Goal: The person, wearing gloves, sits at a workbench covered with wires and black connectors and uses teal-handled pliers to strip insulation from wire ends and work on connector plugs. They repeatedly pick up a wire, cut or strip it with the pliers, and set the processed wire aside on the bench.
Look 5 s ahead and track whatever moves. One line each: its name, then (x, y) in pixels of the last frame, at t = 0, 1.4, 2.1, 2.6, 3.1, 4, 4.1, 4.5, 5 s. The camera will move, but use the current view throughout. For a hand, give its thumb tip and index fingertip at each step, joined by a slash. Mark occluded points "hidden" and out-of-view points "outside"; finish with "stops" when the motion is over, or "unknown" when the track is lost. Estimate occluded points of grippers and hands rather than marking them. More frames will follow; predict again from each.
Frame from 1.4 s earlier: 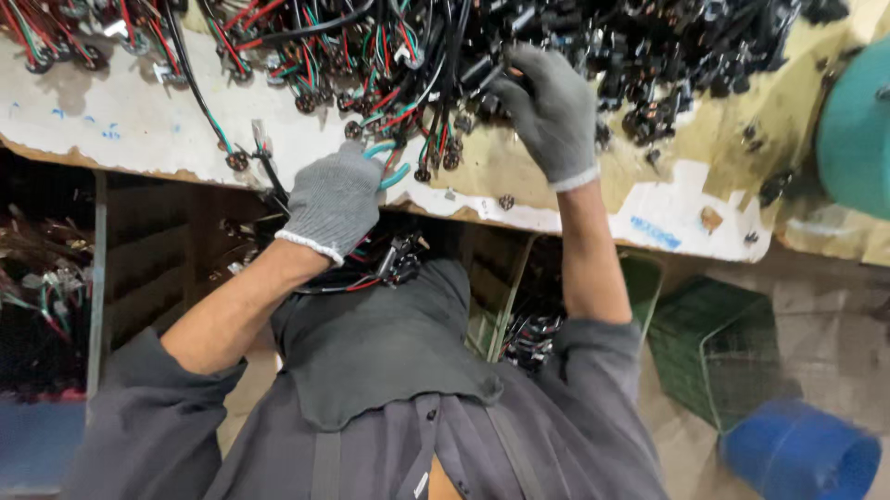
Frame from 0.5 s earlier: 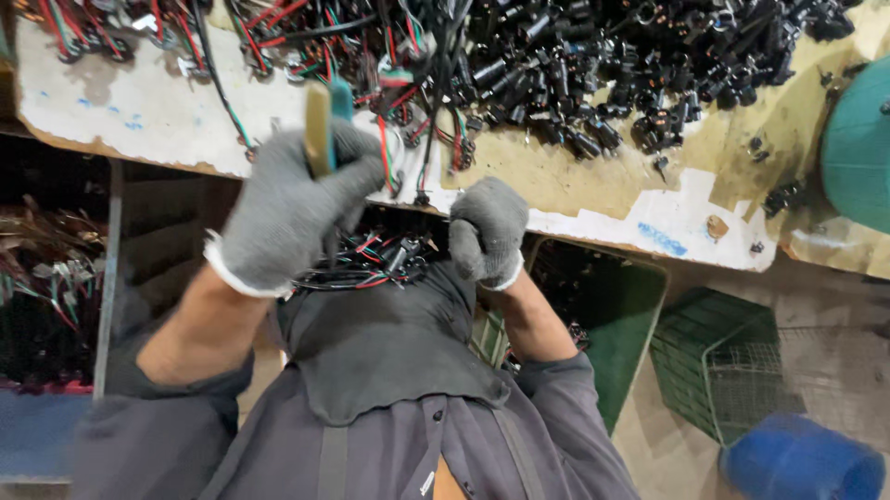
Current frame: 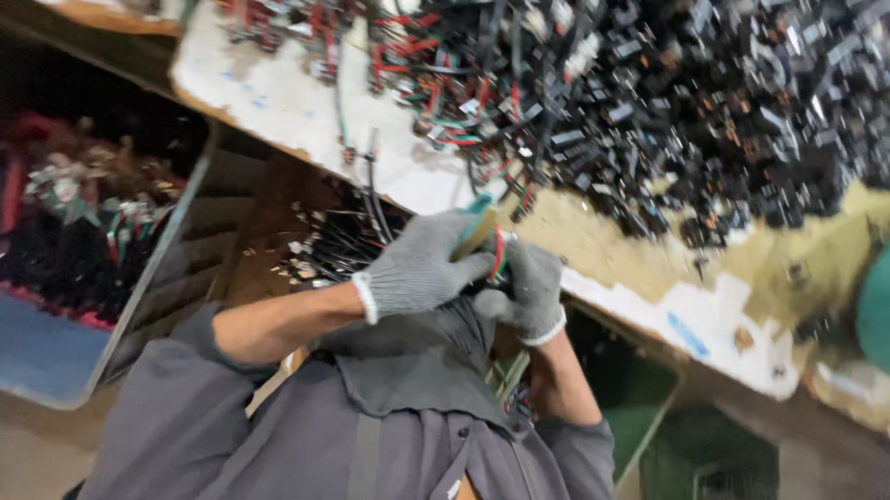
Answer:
teal-handled pliers: (477, 225) (452, 247) (423, 435) (438, 307) (427, 200) (418, 162) (460, 205) (382, 158) (450, 225)
black cylindrical switch housing: (501, 282) (490, 299) hidden hidden hidden hidden hidden hidden hidden
black cable with red and green leads: (503, 229) (463, 211) (417, 245) hidden hidden hidden hidden hidden hidden
black cylindrical switch housing: hidden hidden hidden hidden (598, 173) (498, 259) (494, 266) (476, 279) (460, 281)
black cable with red and green leads: hidden hidden hidden hidden (480, 169) (509, 185) (519, 198) (522, 207) (508, 201)
left hand: (495, 260)/(491, 240) (468, 293)/(460, 275) (430, 429)/(456, 401) (463, 339)/(475, 319) (426, 219)/(416, 212) (451, 216)/(466, 188) (477, 247)/(494, 221) (473, 219)/(477, 200) (459, 269)/(460, 255)
right hand: (466, 298)/(487, 242) (450, 324)/(473, 269) (429, 329)/(434, 305) (425, 313)/(420, 291) (571, 169)/(600, 160) (459, 257)/(495, 236) (452, 279)/(488, 234) (441, 293)/(465, 257) (428, 307)/(443, 257)

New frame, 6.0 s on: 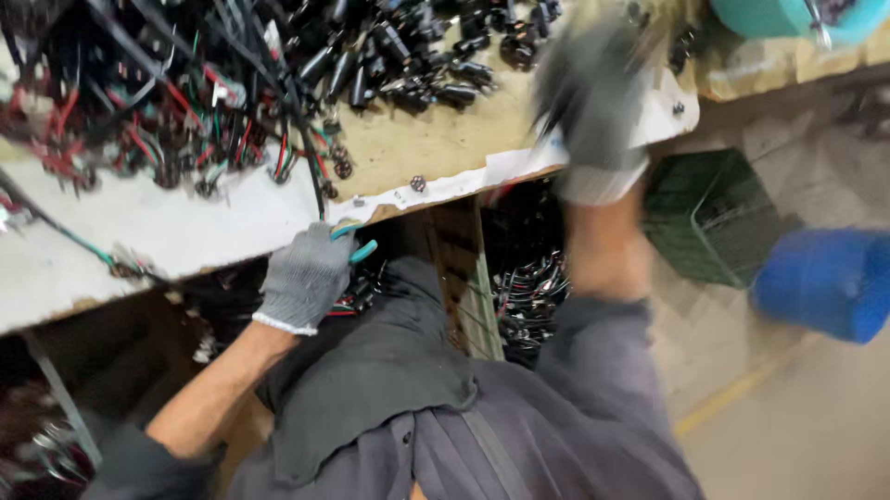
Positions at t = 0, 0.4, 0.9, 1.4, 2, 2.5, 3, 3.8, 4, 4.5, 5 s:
teal-handled pliers: (352, 242) (234, 230) (264, 223) (228, 218) (86, 306) (295, 260) (237, 202) (275, 146) (219, 145) (301, 177) (244, 222)
black cylindrical switch housing: hidden (586, 14) (397, 221) (381, 250) (377, 274) hidden hidden hidden hidden hidden hidden
black cable with red and green leads: hidden (290, 130) (294, 134) (306, 167) (337, 182) (150, 339) hidden hidden hidden hidden hidden
black cylindrical switch housing: hidden hidden hidden hidden hidden hidden hidden hidden (380, 177) (376, 208) (372, 235)
black cable with red and green leads: hidden hidden hidden hidden hidden hidden hidden hidden (250, 71) (272, 100) (276, 134)
left hand: (353, 243)/(341, 240) (277, 238)/(268, 228) (245, 243)/(261, 220) (277, 247)/(281, 217) (248, 305)/(232, 255) (327, 252)/(326, 226) (255, 218)/(237, 207) (281, 181)/(273, 156) (282, 183)/(274, 136) (344, 204)/(343, 191) (256, 219)/(243, 204)
right hand: (534, 78)/(552, 92) outside (363, 210)/(387, 206) (342, 261)/(366, 238) (335, 312)/(341, 274) (352, 338)/(322, 305) (268, 61)/(281, 43) (365, 91)/(367, 67) (359, 177)/(359, 160) (353, 210)/(355, 197) (354, 243)/(359, 227)

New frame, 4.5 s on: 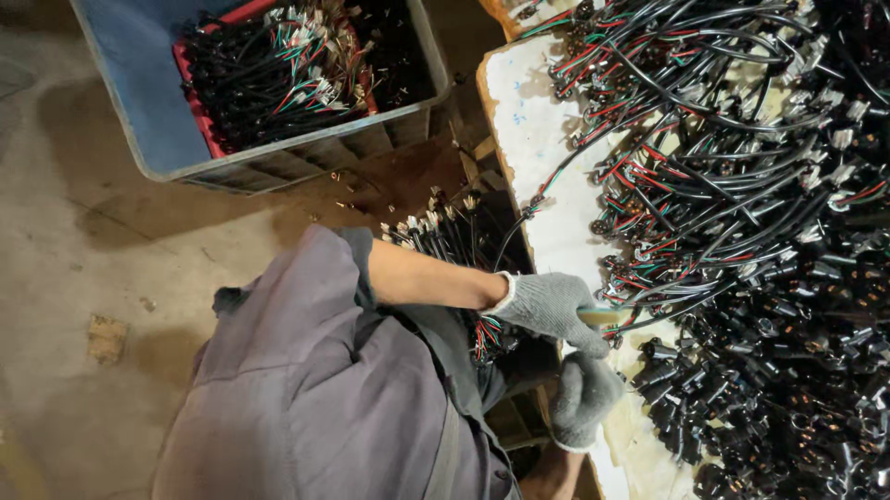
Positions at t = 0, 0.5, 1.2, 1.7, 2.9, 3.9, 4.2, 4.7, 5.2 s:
teal-handled pliers: (599, 315) (568, 278) (565, 290) (598, 340) (548, 291) (627, 263) (457, 468) (546, 289) (563, 287)
black cylindrical switch housing: (573, 373) (544, 367) (544, 397) (538, 386) hidden hidden hidden hidden hidden
black cable with red and green leads: (667, 303) (643, 305) (608, 308) (622, 342) hidden hidden hidden hidden hidden
black cylindrical switch housing: hidden hidden hidden hidden (642, 354) (537, 373) hidden hidden hidden
black cable with red and green leads: hidden hidden hidden hidden (613, 296) (612, 320) (525, 289) hidden hidden
black cylindrical switch housing: hidden hidden hidden hidden hidden (714, 354) (714, 354) (684, 344) (669, 389)
left hand: (587, 354)/(585, 345) (576, 290)/(579, 276) (567, 332)/(554, 322) (588, 377)/(596, 366) (538, 284)/(549, 285) (626, 339)/(657, 319) (478, 465)/(513, 476) (529, 290)/(533, 283) (544, 292)/(569, 295)
right hand: (568, 353)/(575, 352) (532, 350)/(550, 356) (530, 368)/(552, 380) (507, 380)/(532, 358) (625, 344)/(657, 358) (507, 345)/(536, 346) (461, 358)/(473, 356) (624, 329)/(658, 321) (591, 361)/(612, 347)

